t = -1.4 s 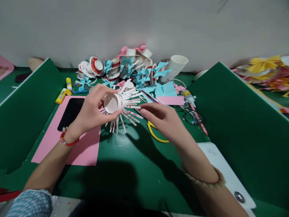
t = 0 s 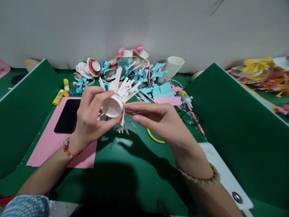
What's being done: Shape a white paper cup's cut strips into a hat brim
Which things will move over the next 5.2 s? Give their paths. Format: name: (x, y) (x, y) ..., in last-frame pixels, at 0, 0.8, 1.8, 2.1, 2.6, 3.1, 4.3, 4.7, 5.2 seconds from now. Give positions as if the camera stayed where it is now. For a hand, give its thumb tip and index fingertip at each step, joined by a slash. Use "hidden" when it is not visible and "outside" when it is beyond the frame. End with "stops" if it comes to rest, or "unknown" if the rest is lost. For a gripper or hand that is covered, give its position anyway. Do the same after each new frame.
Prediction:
white paper cup cut into strips: (116, 104) (122, 107) (125, 103) (125, 103) (129, 101) (126, 104) (126, 105) (127, 107) (123, 107)
left hand: (122, 113)/(119, 96) (132, 122)/(125, 98) (123, 110)/(123, 96) (125, 112)/(123, 96) (121, 116)/(129, 95) (126, 113)/(122, 99) (127, 114)/(122, 101) (127, 116)/(123, 103) (124, 115)/(121, 103)
right hand: (128, 119)/(124, 110) (129, 113)/(131, 114) (139, 107)/(132, 109) (126, 114)/(126, 112) (133, 110)/(131, 113) (128, 113)/(127, 114) (127, 116)/(128, 111) (129, 116)/(129, 112) (122, 116)/(122, 116)

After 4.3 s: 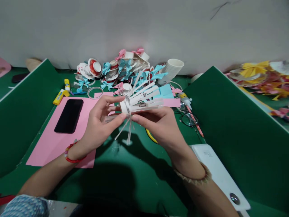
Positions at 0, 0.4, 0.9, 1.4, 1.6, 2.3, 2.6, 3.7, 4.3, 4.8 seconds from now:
left hand: (129, 116)/(124, 103) (128, 117)/(125, 105) (125, 116)/(123, 105) (126, 118)/(124, 104) (125, 117)/(127, 102) (125, 120)/(131, 104) (126, 122)/(130, 104) (125, 122)/(126, 101) (127, 117)/(127, 98) (124, 113)/(127, 98)
right hand: (129, 117)/(129, 112) (131, 117)/(130, 113) (124, 117)/(124, 117) (126, 117)/(124, 114) (125, 117)/(124, 115) (125, 120)/(123, 112) (125, 121)/(125, 114) (124, 116)/(126, 120) (127, 115)/(127, 116) (129, 114)/(130, 115)

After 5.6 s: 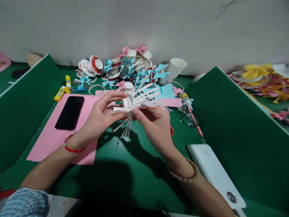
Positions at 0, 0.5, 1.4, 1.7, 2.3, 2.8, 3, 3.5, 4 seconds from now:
left hand: (128, 113)/(128, 98) (130, 113)/(130, 99) (130, 108)/(125, 109) (129, 108)/(125, 111) (131, 111)/(125, 113) (131, 111)/(122, 114) (128, 111)/(118, 113) (129, 114)/(119, 116) (133, 119)/(125, 116)
right hand: (132, 111)/(131, 111) (130, 111)/(129, 111) (133, 108)/(131, 108) (132, 110)/(133, 110) (132, 110)/(133, 110) (132, 111)/(133, 110) (134, 109)/(133, 109) (133, 113)/(132, 111) (134, 110)/(137, 109)

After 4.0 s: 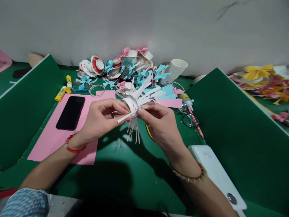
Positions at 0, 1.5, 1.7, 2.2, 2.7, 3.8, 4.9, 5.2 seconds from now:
white paper cup cut into strips: (131, 106) (131, 104) (131, 105) (131, 105) (132, 104) (131, 107) (127, 107) (125, 106)
scissors with yellow and red handles: (150, 131) (150, 131) (150, 131) (150, 131) (150, 131) (150, 131) (156, 125) (154, 126)
left hand: (134, 119)/(126, 117) (134, 115)/(131, 115) (134, 115)/(129, 116) (134, 118)/(129, 117) (135, 115)/(132, 118) (129, 118)/(125, 120) (123, 115)/(120, 118) (121, 112)/(118, 115)
right hand: (135, 111)/(138, 110) (136, 110)/(137, 112) (136, 110)/(136, 111) (133, 113)/(134, 112) (135, 111)/(136, 112) (131, 115)/(133, 116) (155, 121)/(154, 116) (157, 126)/(154, 116)

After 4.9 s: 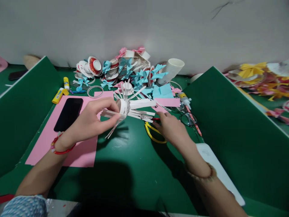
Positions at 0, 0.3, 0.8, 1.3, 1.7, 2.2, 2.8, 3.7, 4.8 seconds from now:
white paper cup cut into strips: (125, 108) (123, 108) (110, 91) (115, 99) (121, 106) (122, 110) (122, 111) (119, 111) (117, 114)
scissors with yellow and red handles: (154, 125) (152, 126) (148, 122) (152, 136) (152, 138) (152, 141) (153, 142) (149, 140) (150, 143)
left hand: (121, 117)/(118, 119) (118, 114)/(115, 117) (104, 101)/(103, 103) (111, 105)/(110, 108) (116, 113)/(116, 116) (118, 115)/(116, 119) (118, 115)/(116, 119) (116, 115)/(113, 118) (113, 118)/(111, 122)
right hand: (153, 121)/(153, 116) (155, 126)/(153, 116) (143, 127)/(144, 118) (144, 144)/(141, 132) (143, 146)/(140, 135) (144, 150)/(141, 142) (144, 148)/(143, 145) (149, 158)/(140, 137) (149, 158)/(139, 141)

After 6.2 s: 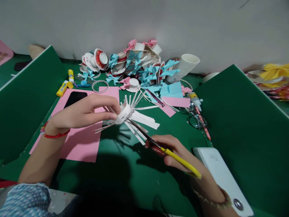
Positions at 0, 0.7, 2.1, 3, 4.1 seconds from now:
white paper cup cut into strips: (125, 115) (126, 113) (122, 110) (142, 101) (146, 99)
scissors with yellow and red handles: (162, 148) (159, 146) (156, 141) (167, 147) (167, 147)
left hand: (119, 117)/(118, 121) (122, 117)/(120, 121) (117, 113)/(114, 117) (138, 110)/(132, 113) (140, 115)/(141, 114)
right hand: (167, 164)/(146, 149) (155, 159)/(147, 149) (151, 159)/(146, 135) (139, 110)/(139, 109) (144, 115)/(142, 108)

